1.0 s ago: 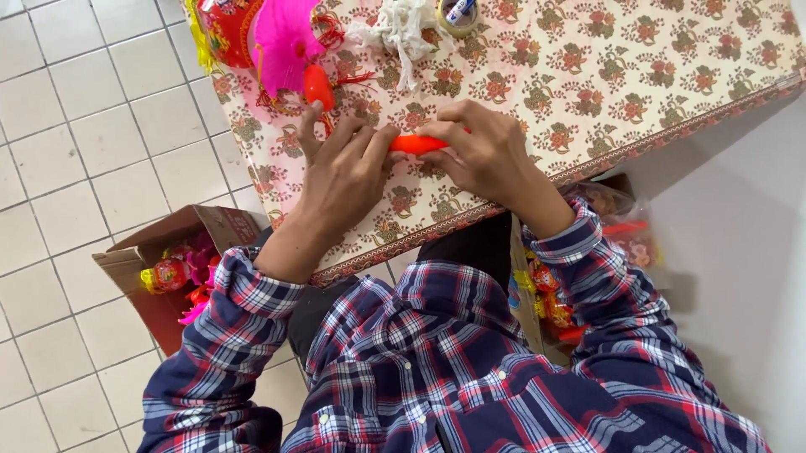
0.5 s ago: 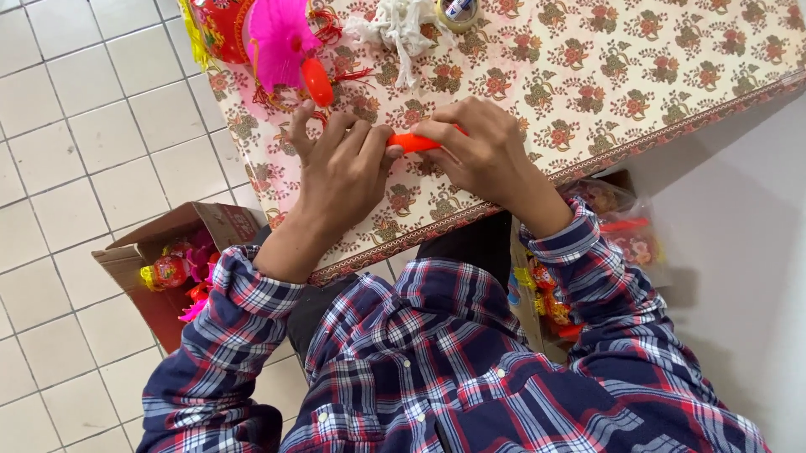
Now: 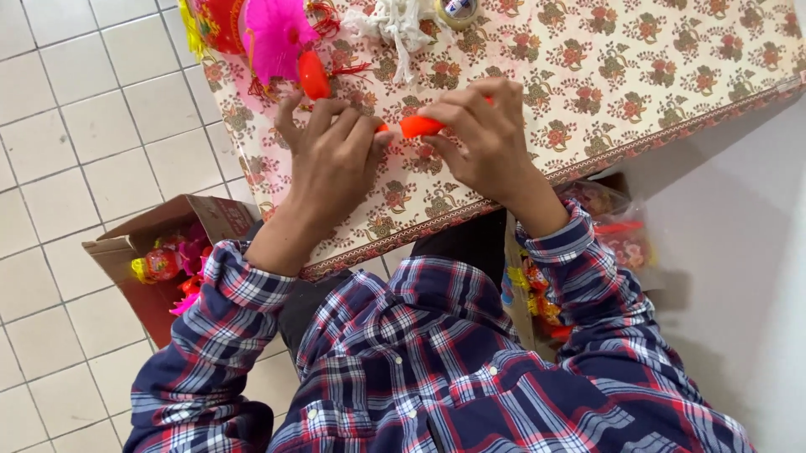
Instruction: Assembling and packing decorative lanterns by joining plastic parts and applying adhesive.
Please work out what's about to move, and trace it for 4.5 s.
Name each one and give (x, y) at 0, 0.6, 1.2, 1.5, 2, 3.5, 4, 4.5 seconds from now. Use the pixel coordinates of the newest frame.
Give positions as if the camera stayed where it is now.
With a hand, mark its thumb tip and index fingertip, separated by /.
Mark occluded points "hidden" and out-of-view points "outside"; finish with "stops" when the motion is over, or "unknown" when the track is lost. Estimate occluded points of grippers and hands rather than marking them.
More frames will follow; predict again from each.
orange plastic handle tube: (435, 123) (385, 82) (401, 101) (392, 97) (392, 97) (383, 104) (395, 151) (355, 174)
blue and white battery: (458, 8) outside outside (441, 80) hidden hidden hidden hidden
blue and white battery: hidden hidden hidden hidden hidden outside (452, 173) (366, 167)
left hand: (391, 126)/(373, 136) (400, 89)/(403, 67) (416, 107)/(411, 97) (408, 103)/(403, 92) (407, 103)/(403, 93) (390, 89)/(397, 80) (404, 162)/(412, 114) (363, 184)/(366, 141)
right hand: (421, 136)/(427, 113) (479, 0)/outside outside (462, 88)/(480, 95) (409, 117)/(404, 93) outside (427, 196)/(448, 164) (392, 223)/(352, 141)

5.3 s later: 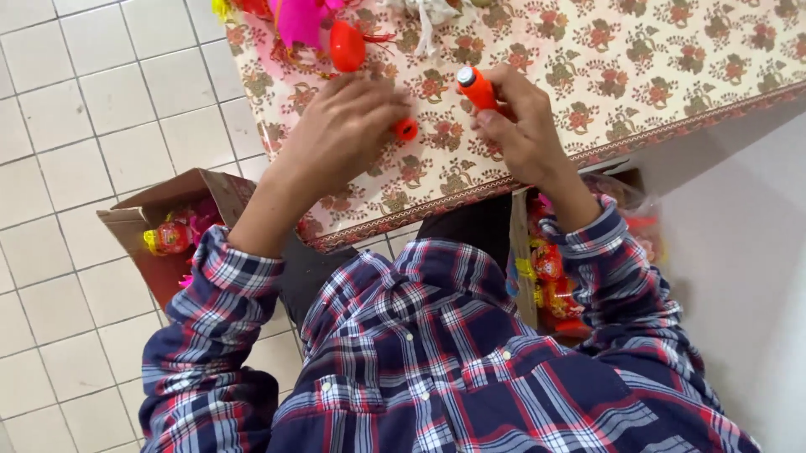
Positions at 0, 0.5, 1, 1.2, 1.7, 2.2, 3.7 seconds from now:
orange plastic handle tube: (481, 96) (502, 105) (493, 106) (488, 108) (496, 113) (499, 116) (478, 105)
red heart-tipped stem with orange socket: (346, 47) (359, 49) (359, 53) (360, 58) (361, 60) (362, 57) (358, 62)
blue and white battery: (466, 77) (473, 103) hidden hidden hidden hidden hidden
left hand: (398, 133)/(413, 113) (444, 107)/(451, 34) (451, 108)/(453, 88) (451, 111)/(453, 92) (457, 116)/(452, 99) (457, 115)/(459, 98) (452, 112)/(448, 92)
right hand: (480, 105)/(472, 98) (490, 114)/(484, 86) (471, 117)/(481, 85) (474, 117)/(489, 97) (478, 118)/(481, 105) (476, 129)/(478, 94) (464, 117)/(475, 91)

